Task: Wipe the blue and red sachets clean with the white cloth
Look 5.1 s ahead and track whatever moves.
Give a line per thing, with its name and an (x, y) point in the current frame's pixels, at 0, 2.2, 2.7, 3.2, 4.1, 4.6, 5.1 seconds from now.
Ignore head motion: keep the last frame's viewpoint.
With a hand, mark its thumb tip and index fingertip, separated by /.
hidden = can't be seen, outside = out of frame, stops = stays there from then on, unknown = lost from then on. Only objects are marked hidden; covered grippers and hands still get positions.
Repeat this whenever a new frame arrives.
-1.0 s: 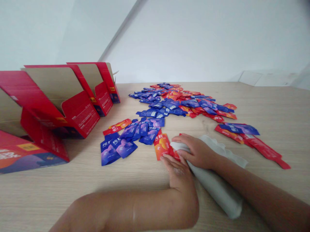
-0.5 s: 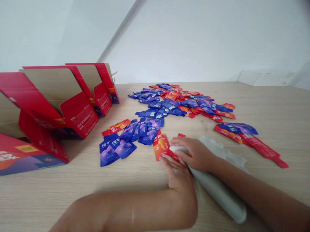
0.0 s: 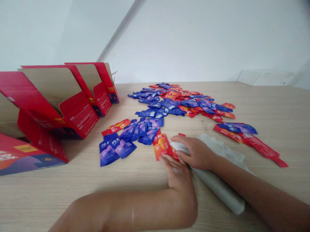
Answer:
white cloth: (217, 175) (254, 180) (237, 192) (225, 165) (221, 150) stops
red and orange sachet: (228, 133) (212, 134) (184, 149) (182, 148) (183, 139) (180, 146) (181, 147)
red and orange sachet: (174, 151) (168, 144) (168, 145) (167, 147) (172, 142) stops
left hand: (178, 167)/(174, 154) (177, 151)/(171, 143) unknown
right hand: (179, 152)/(172, 140) (218, 138)/(215, 134) (190, 151)/(184, 147) (204, 127)/(194, 112) (186, 139)/(181, 136) (186, 140)/(181, 138) (186, 141)/(180, 139)

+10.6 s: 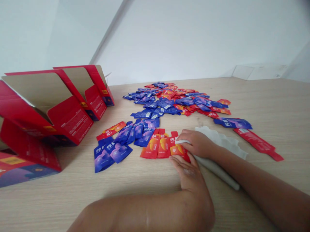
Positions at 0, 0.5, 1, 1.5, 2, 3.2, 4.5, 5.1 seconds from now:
white cloth: (217, 152) (216, 154) (217, 153) (217, 152) (217, 152) (216, 154) (217, 156) (218, 159)

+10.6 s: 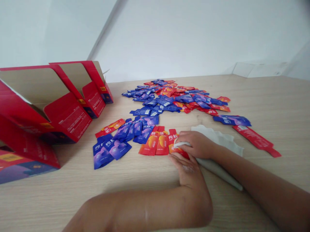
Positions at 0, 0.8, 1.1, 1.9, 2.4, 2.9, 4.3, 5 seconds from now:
right hand: (182, 145)/(176, 145) (182, 138)/(178, 138) (182, 145)/(176, 145) (183, 140)/(179, 140) (182, 143)/(177, 143) (184, 146)/(181, 147) (183, 138)/(180, 139) (183, 142)/(178, 142)

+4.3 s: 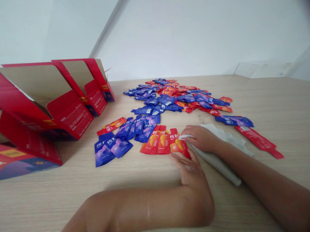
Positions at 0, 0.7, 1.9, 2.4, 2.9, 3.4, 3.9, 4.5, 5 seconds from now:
right hand: (185, 138)/(181, 139) (184, 141)/(179, 142) (183, 144)/(178, 144) (185, 140)/(179, 140) (185, 137)/(180, 138) (185, 139)/(179, 139) (184, 141)/(178, 141) (184, 140)/(179, 141) (183, 144)/(177, 145)

